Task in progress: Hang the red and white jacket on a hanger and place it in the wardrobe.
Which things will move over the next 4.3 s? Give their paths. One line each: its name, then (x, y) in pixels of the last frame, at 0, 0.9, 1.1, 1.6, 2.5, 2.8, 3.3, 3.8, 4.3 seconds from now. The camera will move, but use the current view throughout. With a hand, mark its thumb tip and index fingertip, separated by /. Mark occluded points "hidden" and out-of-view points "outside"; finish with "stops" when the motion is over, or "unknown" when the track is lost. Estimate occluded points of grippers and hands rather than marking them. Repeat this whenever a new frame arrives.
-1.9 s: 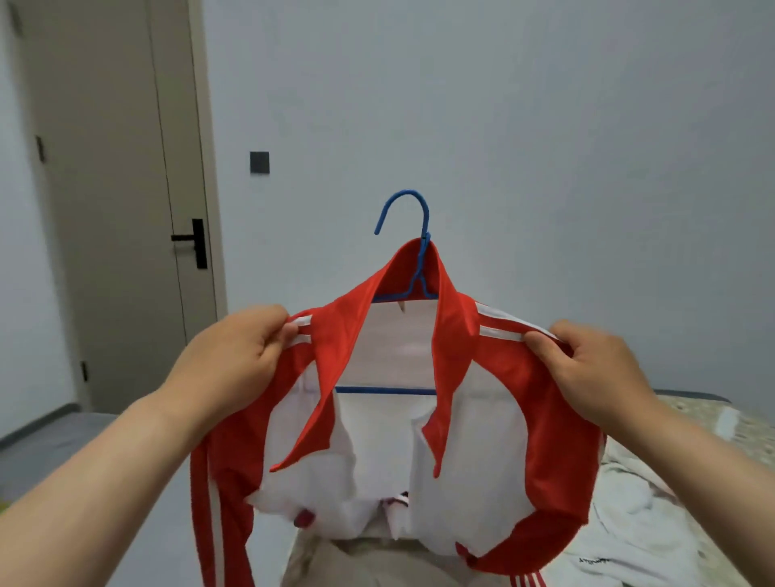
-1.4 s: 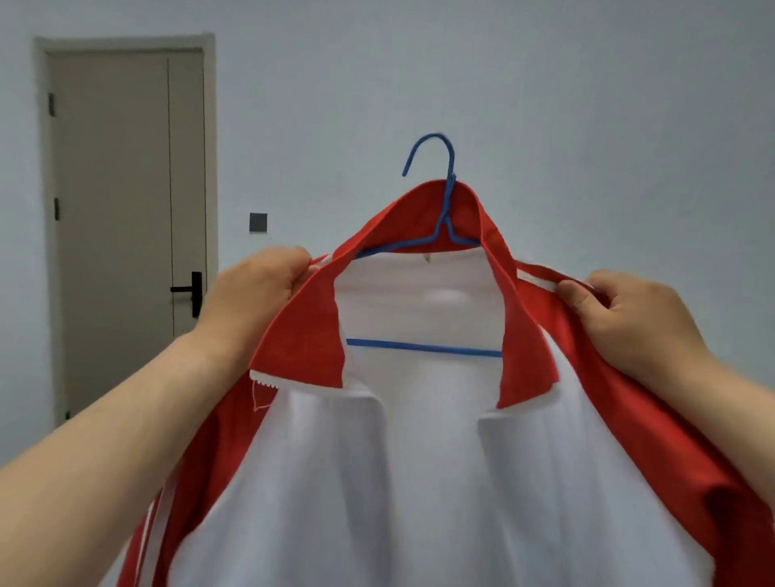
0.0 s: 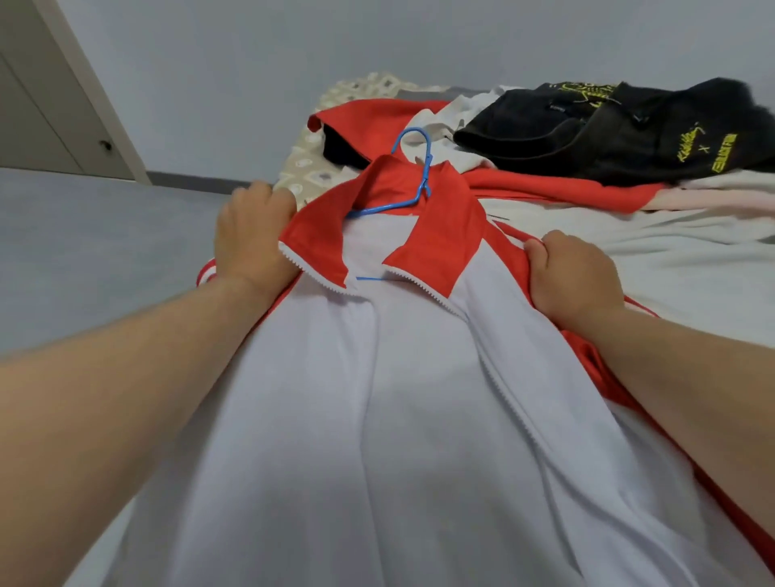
red and white jacket: (406, 424) outside outside hidden outside outside hidden hidden hidden
blue plastic hanger: (423, 194) (426, 228) stops
right hand: (535, 239)/(550, 263) outside unknown

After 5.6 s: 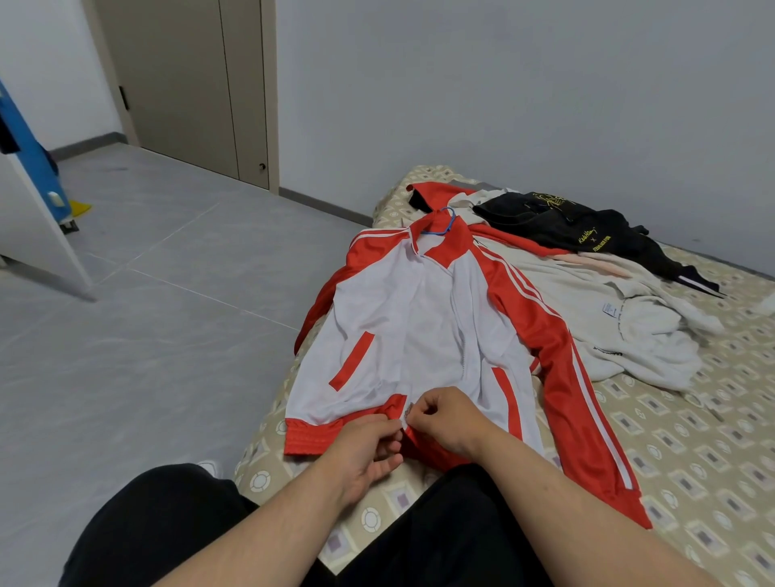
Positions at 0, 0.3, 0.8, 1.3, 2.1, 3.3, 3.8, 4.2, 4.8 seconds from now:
left hand: (401, 426)/(400, 426) (398, 424)/(397, 427) (395, 429)/(400, 432) (393, 443)/(389, 454) (418, 413)/(391, 363) (426, 413)/(401, 380) (450, 324)/(419, 281) (449, 331)/(420, 285) (441, 295)/(421, 277)
right hand: (414, 418)/(419, 426) (407, 420)/(411, 412) (409, 417)/(412, 421) (417, 402)/(427, 408) (440, 390)/(438, 391) (457, 319)/(458, 319) (460, 317)/(459, 316) (457, 268)/(456, 268) (452, 289)/(453, 289)

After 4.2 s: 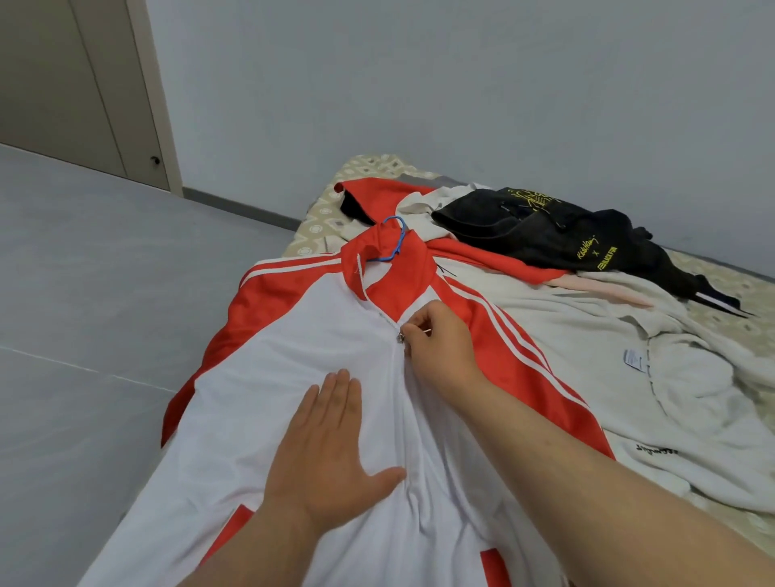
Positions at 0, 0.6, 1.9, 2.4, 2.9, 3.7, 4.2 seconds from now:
red and white jacket: (381, 460) (386, 439) (388, 376) (385, 389) (404, 457) hidden hidden
blue plastic hanger: (396, 253) (396, 253) (396, 253) (399, 240) (369, 194) hidden hidden
left hand: (404, 461)/(347, 373) (389, 377)/(355, 338) (401, 384)/(354, 319) (403, 421)/(374, 375) (232, 493)/(185, 371) unknown
right hand: (412, 329)/(411, 333) (408, 355)/(409, 357) (452, 295)/(452, 300) (456, 293)/(468, 315) (572, 237)/(611, 270) unknown

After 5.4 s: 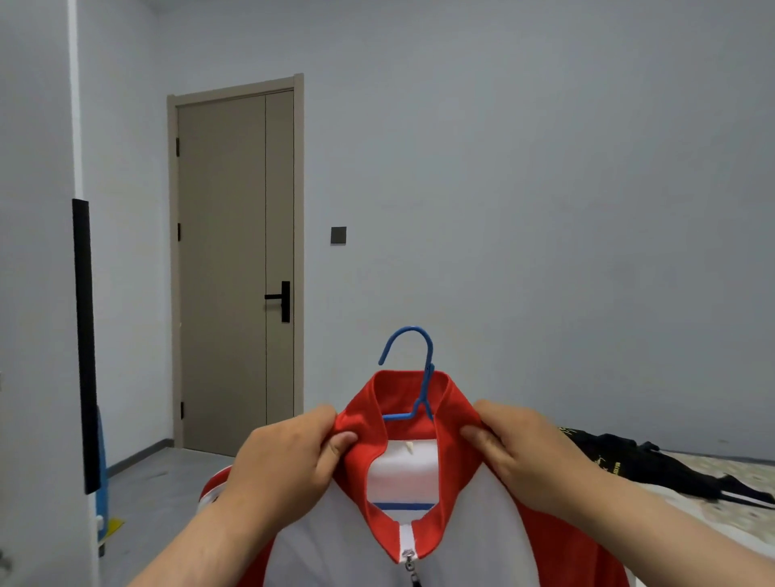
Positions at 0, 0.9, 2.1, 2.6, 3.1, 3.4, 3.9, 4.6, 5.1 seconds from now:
red and white jacket: (418, 539) (367, 527) (98, 375) outside outside outside outside outside outside
blue plastic hanger: (423, 402) (364, 356) (101, 283) (1, 230) outside outside outside outside outside
left hand: (352, 426)/(322, 447) (272, 403)/(261, 412) (16, 298)/outside outside outside outside outside outside outside
right hand: (457, 429)/(474, 441) (392, 370)/(412, 382) (114, 287)/(134, 301) (23, 238)/(39, 240) outside outside outside outside outside

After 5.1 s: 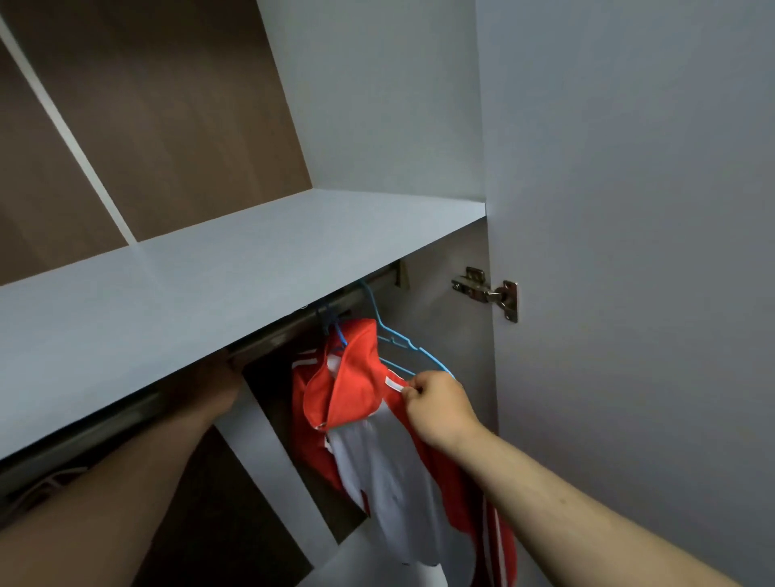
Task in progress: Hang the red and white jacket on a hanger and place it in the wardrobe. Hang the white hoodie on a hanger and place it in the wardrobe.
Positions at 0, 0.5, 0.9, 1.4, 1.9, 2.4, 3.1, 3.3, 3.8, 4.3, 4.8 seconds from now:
red and white jacket: (387, 460) (378, 448) (368, 466) (358, 459) (358, 459) (358, 459) hidden hidden hidden hidden hidden
blue plastic hanger: (343, 339) (320, 334) (321, 351) (318, 352) (318, 352) hidden hidden hidden hidden hidden hidden
left hand: (238, 353)/(223, 353) (237, 353)/(220, 359) (236, 355)/(221, 360) (247, 374)/(234, 372) (437, 470)/(441, 436) outside unknown
right hand: (410, 390)/(414, 410) (382, 377)/(377, 392) (385, 406)/(373, 413) (458, 451)/(445, 426) (702, 580)/(684, 521) outside unknown

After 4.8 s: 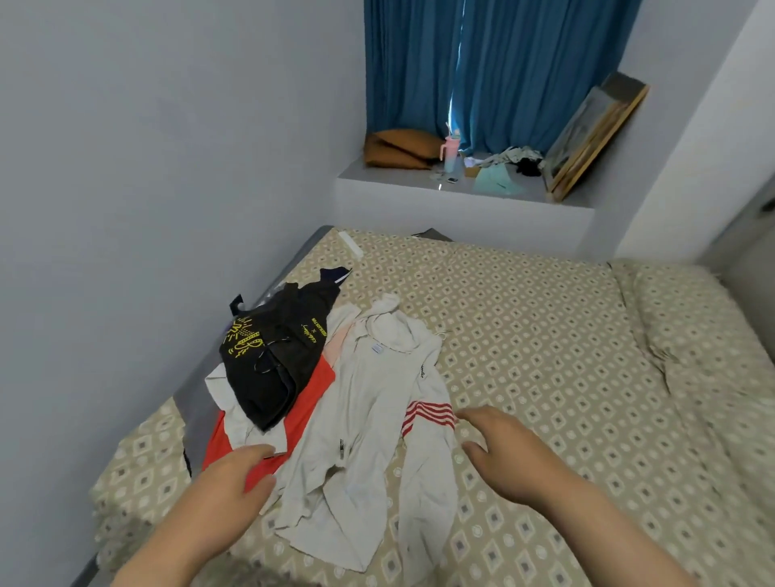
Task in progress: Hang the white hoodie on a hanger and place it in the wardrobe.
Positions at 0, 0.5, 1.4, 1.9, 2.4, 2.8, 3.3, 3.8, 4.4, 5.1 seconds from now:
white hoodie with red sleeve stripes: (363, 418) (363, 418) (363, 418) (371, 403) (371, 399) (379, 386) (377, 362) (418, 385) outside hidden
left hand: (273, 470)/(276, 439) (320, 413)/(326, 394) (355, 365)/(356, 355) (367, 354)/(356, 344) (357, 334)/(353, 336) (380, 334)/(382, 346) (375, 333)/(379, 328) (394, 324)/(412, 337) outside unknown
right hand: (462, 436)/(450, 403) (462, 415)/(463, 389) (411, 387)/(411, 384) (389, 367)/(405, 374) (402, 375)/(407, 375) (389, 364)/(385, 348) (388, 351)/(390, 331) (416, 407)/(419, 396) outside unknown

